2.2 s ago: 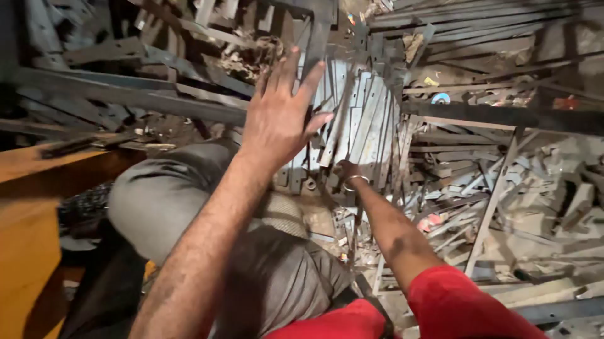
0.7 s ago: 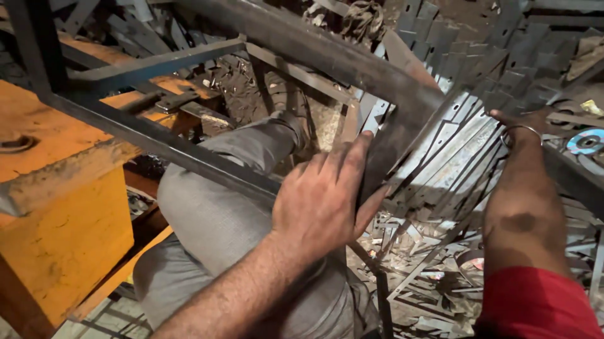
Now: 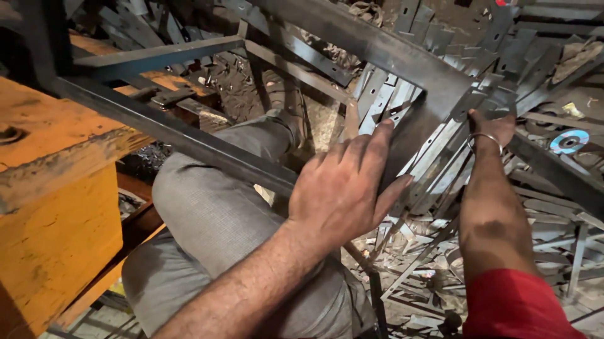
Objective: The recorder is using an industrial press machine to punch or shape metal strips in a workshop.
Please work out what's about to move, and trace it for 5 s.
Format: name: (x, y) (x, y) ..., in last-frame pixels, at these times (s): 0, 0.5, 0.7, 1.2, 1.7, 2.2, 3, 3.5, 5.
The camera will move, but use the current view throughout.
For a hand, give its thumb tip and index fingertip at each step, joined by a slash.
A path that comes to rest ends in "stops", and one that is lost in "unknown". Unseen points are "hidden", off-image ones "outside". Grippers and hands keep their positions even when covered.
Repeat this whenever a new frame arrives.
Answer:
bundle of long punched steel strips: (453, 146) (455, 147) (432, 162) (473, 275) hidden hidden hidden (120, 255) (96, 133)
left hand: (406, 181)/(382, 118) (405, 184)/(375, 121) (409, 181)/(377, 122) (446, 218)/(412, 140) outside outside outside (166, 285)/(101, 177) outside/(271, 263)
right hand: (470, 109)/(508, 109) (465, 116)/(488, 130) (425, 131)/(454, 124) (448, 196)/(479, 185) outside unknown

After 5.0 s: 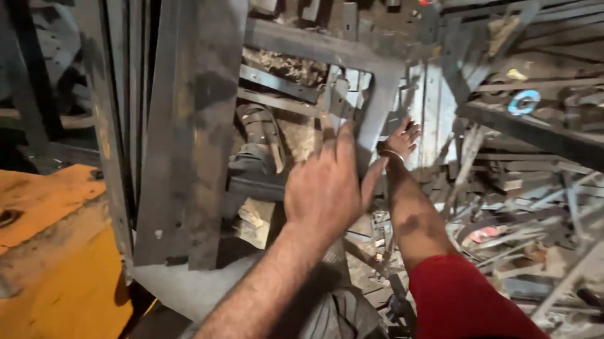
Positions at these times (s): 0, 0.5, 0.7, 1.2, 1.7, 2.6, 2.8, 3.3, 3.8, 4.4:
bundle of long punched steel strips: (415, 113) (406, 109) (408, 107) (404, 116) (400, 118) (421, 167) (474, 208) outside (222, 218) (211, 195)
left hand: (382, 161)/(341, 122) (371, 161)/(330, 128) (373, 160)/(335, 123) (373, 153)/(335, 119) (364, 146)/(329, 116) (378, 175)/(340, 128) (387, 312)/(357, 258) outside (204, 295)/(174, 236) (232, 272)/(147, 221)
right hand: (388, 137)/(414, 115) (381, 121)/(429, 107) (386, 117)/(432, 106) (385, 120)/(424, 114) (382, 124)/(420, 113) (414, 170)/(432, 153) (480, 206)/(523, 174) outside (170, 116)/(230, 60) (238, 171)/(269, 121)

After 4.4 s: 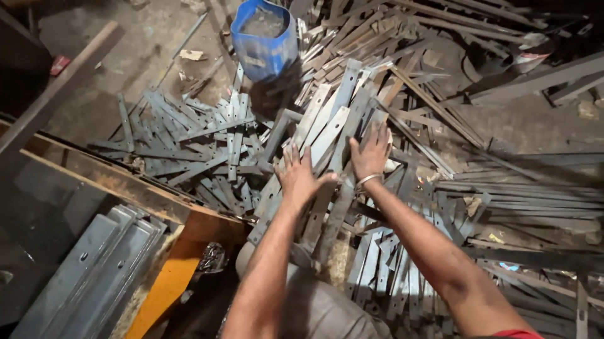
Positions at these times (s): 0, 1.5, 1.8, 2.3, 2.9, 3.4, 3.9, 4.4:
bundle of long punched steel strips: (326, 155) (323, 164) (313, 143) stops
bundle of long punched steel strips: hidden hidden hidden (411, 233) (411, 233) (418, 219) (417, 221) (414, 217)
left hand: (338, 179)/(305, 146) (345, 217)/(331, 187) (223, 240)/(212, 232) (325, 177)/(294, 153) (426, 184)/(430, 152) (420, 187)/(426, 156) (422, 185)/(424, 156) (424, 181)/(423, 153)
right hand: (349, 142)/(374, 122) (341, 89)/(355, 60) (398, 142)/(417, 121) (398, 266)/(412, 266) (404, 223)/(440, 217) (402, 211)/(436, 201) (411, 209)/(444, 209) (405, 202)/(431, 209)

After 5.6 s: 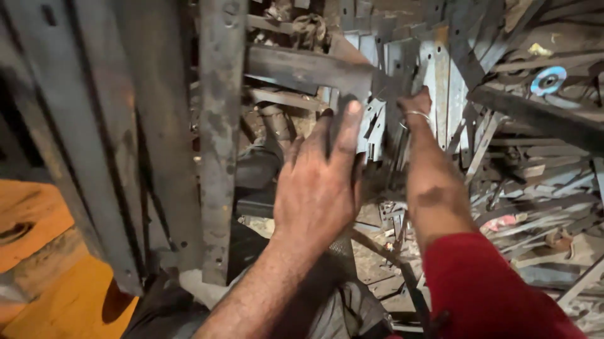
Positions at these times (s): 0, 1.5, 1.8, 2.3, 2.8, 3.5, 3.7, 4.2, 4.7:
bundle of long punched steel strips: (398, 113) outside (96, 142) (136, 103) (158, 124) stops
flat steel strip with holes: hidden hidden hidden hidden (134, 223) (151, 244) (152, 227) (155, 241) outside
left hand: (363, 161)/(351, 102) outside outside (158, 240)/(41, 182) outside outside outside/(125, 336) (152, 310)/(141, 310) outside

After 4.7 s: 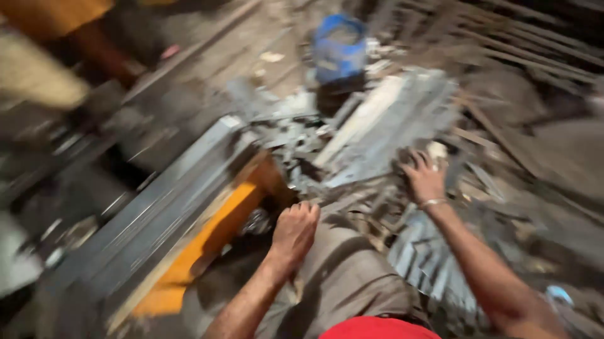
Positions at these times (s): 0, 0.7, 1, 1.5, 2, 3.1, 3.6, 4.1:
flat steel strip with holes: (373, 184) (165, 216) (170, 211) (162, 219) (162, 219) (162, 219) hidden hidden
flat steel strip with holes: hidden hidden hidden hidden (380, 162) (275, 205) (177, 210) (181, 204)
left hand: (307, 222)/(309, 215) (117, 289)/(94, 285) (109, 294)/(94, 294) (161, 264)/(142, 260) (337, 187)/(324, 174) (190, 258)/(198, 261) (95, 304)/(68, 307) (100, 303)/(74, 304)
right hand: (405, 181)/(402, 168) (214, 179)/(196, 169) (223, 163)/(221, 150) (261, 175)/(260, 158) (398, 172)/(404, 165) (325, 181)/(313, 159) (214, 180)/(201, 169) (223, 167)/(219, 154)

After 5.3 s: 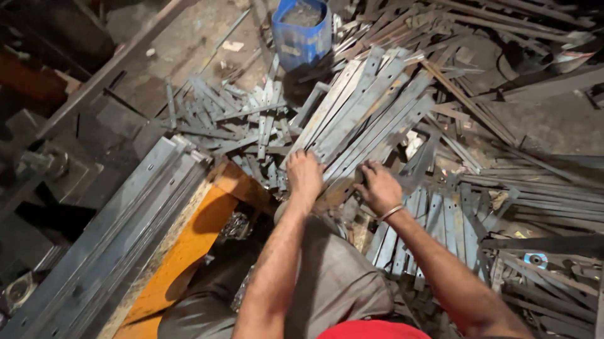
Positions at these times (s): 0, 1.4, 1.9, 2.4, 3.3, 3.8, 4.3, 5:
flat steel strip with holes: (363, 132) (117, 263) (109, 261) (109, 260) (109, 260) (109, 260) (109, 260) hidden
rust-stained steel strip with holes: (373, 113) hidden hidden hidden (354, 130) (307, 193) (156, 253) (124, 252)
left hand: (325, 166)/(310, 154) outside/(48, 338) outside outside (313, 179)/(302, 174) (262, 268)/(244, 265) outside outside
right hand: (355, 187)/(364, 167) (166, 203)/(157, 200) (163, 200)/(157, 192) (195, 209)/(184, 192) (348, 175)/(354, 157) (335, 177)/(330, 161) (198, 199)/(192, 196) (171, 196)/(165, 187)

